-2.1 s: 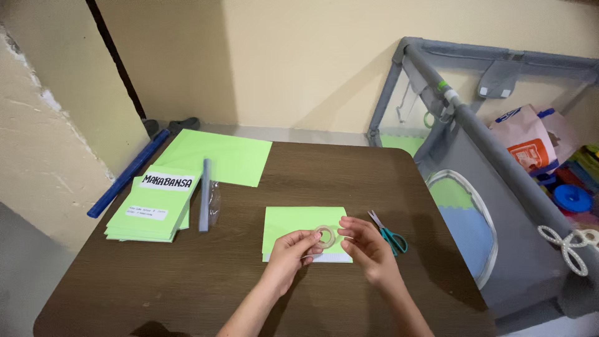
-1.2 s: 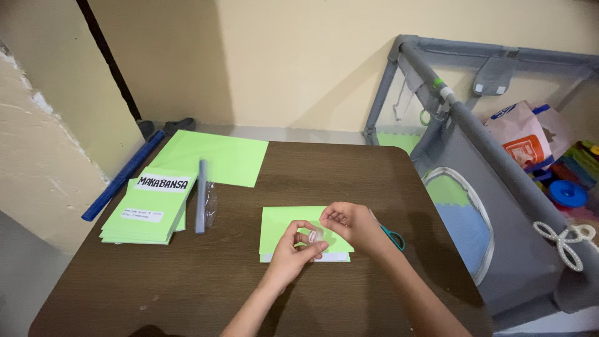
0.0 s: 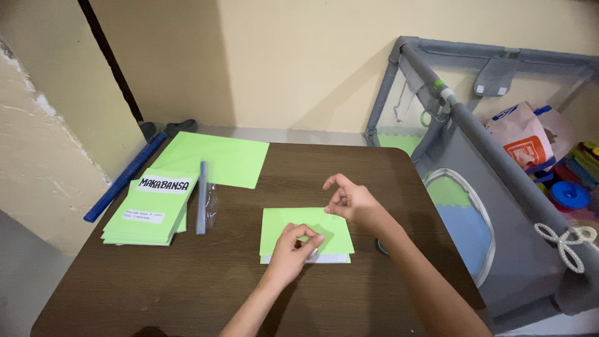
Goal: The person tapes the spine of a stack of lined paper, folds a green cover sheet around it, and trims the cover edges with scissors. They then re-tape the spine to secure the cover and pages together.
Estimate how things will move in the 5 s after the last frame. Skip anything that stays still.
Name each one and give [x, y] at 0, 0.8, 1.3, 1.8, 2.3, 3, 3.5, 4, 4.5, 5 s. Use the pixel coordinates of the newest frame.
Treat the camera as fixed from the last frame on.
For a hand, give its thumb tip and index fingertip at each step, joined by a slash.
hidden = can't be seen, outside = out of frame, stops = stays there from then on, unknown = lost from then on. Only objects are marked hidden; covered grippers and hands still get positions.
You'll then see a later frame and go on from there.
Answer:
roll of clear tape: [311, 252] [303, 258] [297, 257] [290, 255] [284, 255] [280, 258] [279, 257] [283, 245] [290, 248] [308, 239]
teal-handled scissors: [381, 243] [381, 243] [381, 230] [378, 238] [377, 223] [322, 249] [325, 242] [368, 227] [372, 217] [372, 217]
left hand: [320, 239]/[317, 243] [319, 255]/[320, 226] [314, 248]/[316, 221] [298, 242]/[310, 222] [292, 241]/[303, 221] [288, 243]/[298, 224] [286, 245]/[298, 219] [288, 236]/[293, 204] [294, 235]/[297, 202] [305, 237]/[304, 203]
right hand: [327, 211]/[327, 190] [370, 218]/[375, 213] [379, 246]/[394, 252] [388, 251]/[397, 243] [383, 232]/[382, 232] [321, 260]/[340, 262] [329, 258]/[342, 257] [373, 239]/[377, 236] [334, 228]/[340, 216] [310, 249]/[311, 221]

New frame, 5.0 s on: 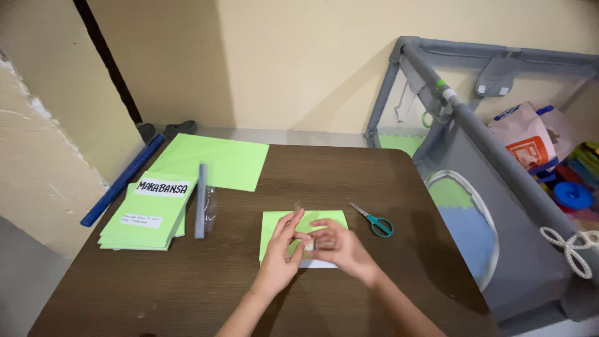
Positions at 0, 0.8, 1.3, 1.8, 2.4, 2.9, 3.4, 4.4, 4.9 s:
roll of clear tape: [308, 245] [386, 253] [389, 255] stops
left hand: [305, 243]/[304, 208] [289, 238]/[284, 206] [282, 237]/[281, 202] [278, 241]/[286, 209] [274, 278]/[282, 234] [274, 268]/[277, 249] [276, 265]/[274, 252] [274, 279]/[284, 264] [275, 262]/[286, 249]
right hand: [310, 255]/[311, 226] [382, 255]/[386, 238] [370, 244]/[385, 221] [300, 232]/[295, 235] [288, 277]/[286, 216] [293, 276]/[286, 220] [295, 263]/[286, 217] [297, 245]/[294, 200] [309, 271]/[298, 281]

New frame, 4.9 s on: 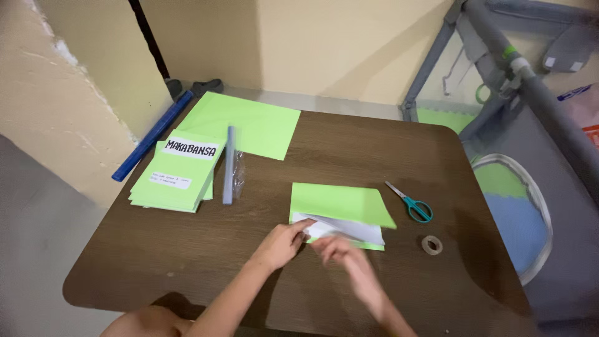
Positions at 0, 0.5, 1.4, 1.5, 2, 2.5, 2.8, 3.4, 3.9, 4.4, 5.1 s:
left hand: [300, 238]/[311, 225] [299, 227]/[306, 231] [303, 236]/[294, 236] [303, 237]/[294, 236] [301, 239]/[295, 231] [301, 239]/[296, 232] [296, 239]/[284, 226] [289, 235]/[280, 228] [300, 189]/[292, 169] [326, 216]/[316, 191] [332, 209]/[316, 184]
right hand: [337, 251]/[324, 260] [329, 235]/[319, 235] [317, 235]/[320, 237] [316, 234]/[319, 236] [315, 236]/[318, 240] [314, 237]/[318, 240] [316, 238]/[321, 240] [321, 234]/[334, 225] [372, 210]/[382, 199] [329, 206]/[335, 187] [331, 202]/[345, 184]

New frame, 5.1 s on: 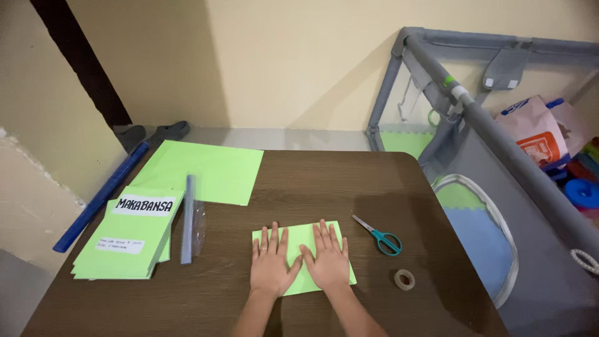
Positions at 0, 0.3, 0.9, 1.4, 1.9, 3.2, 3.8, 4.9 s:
lined notebook with plain green cover: [300, 257] [304, 260] [323, 259] [294, 243] [306, 256] [275, 243] [290, 247] [280, 243]
left hand: [303, 255]/[285, 228] [307, 302]/[301, 258] [301, 252]/[296, 255] [269, 247]/[279, 249] [284, 256]/[272, 231] [256, 264]/[258, 247] [273, 271]/[264, 239] [262, 259]/[266, 248]
right hand: [302, 246]/[317, 224] [310, 247]/[321, 227] [379, 268]/[379, 265] [346, 258]/[322, 258] [320, 271]/[345, 227] [334, 252]/[320, 269] [332, 239]/[317, 237] [325, 240]/[324, 221]

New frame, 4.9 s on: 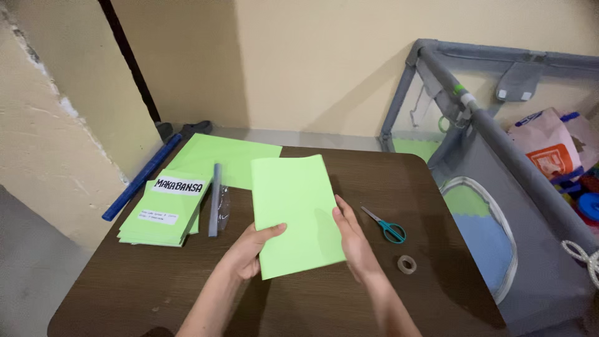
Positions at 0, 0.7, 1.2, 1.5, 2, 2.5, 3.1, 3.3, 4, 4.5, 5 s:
teal-handled scissors: [386, 227] [386, 227] [386, 227] [386, 227] [386, 227] [386, 227] [386, 227] [386, 227] [384, 227] [370, 229] [338, 224]
lined notebook with plain green cover: [298, 214] [294, 222] [301, 231] [298, 238] [299, 230] [315, 211] [309, 210] [309, 200] [302, 189] [289, 177] [285, 164]
left hand: [283, 225]/[284, 220] [271, 213]/[282, 210] [264, 204]/[285, 211] [265, 188]/[284, 197] [261, 181]/[282, 192] [293, 227]/[302, 206] [292, 222]/[303, 207] [283, 211]/[295, 201] [281, 209]/[289, 190] [286, 208]/[287, 184] [296, 209]/[294, 179]
right hand: [337, 210]/[336, 198] [330, 216]/[320, 210] [336, 206]/[342, 180] [334, 210]/[339, 184] [338, 207]/[320, 212] [350, 192]/[339, 201] [348, 196]/[335, 213] [373, 195]/[367, 201] [389, 242]/[401, 239] [377, 241]/[384, 238] [308, 235]/[319, 225]

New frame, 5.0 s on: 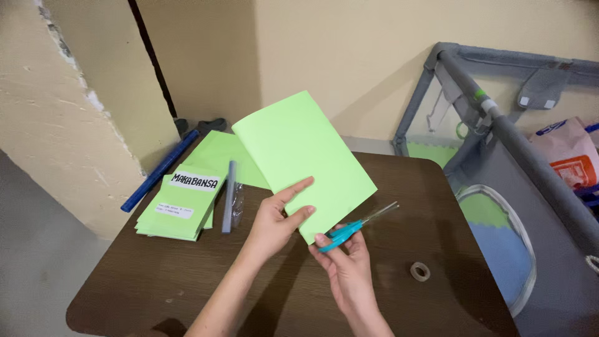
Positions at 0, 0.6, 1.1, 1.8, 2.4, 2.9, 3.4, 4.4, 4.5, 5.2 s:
teal-handled scissors: [354, 227] [354, 226] [333, 292] [326, 291] [327, 290] [328, 290] [332, 294] [332, 288] stops
lined notebook with plain green cover: [304, 165] [300, 158] [298, 164] [313, 169] [315, 170] [315, 170] [316, 173] [320, 173] stops
left hand: [313, 210]/[312, 180] [307, 223]/[308, 172] [297, 224]/[301, 174] [300, 234]/[313, 183] [299, 236]/[313, 185] [300, 237]/[313, 185] [299, 228]/[309, 180] [301, 235]/[313, 185] stops
right hand: [324, 236]/[335, 227] [324, 237]/[339, 221] [336, 305]/[343, 318] [330, 302]/[344, 313] [329, 303]/[347, 316] [331, 303]/[348, 316] [334, 310]/[350, 321] [331, 304]/[354, 317] stops

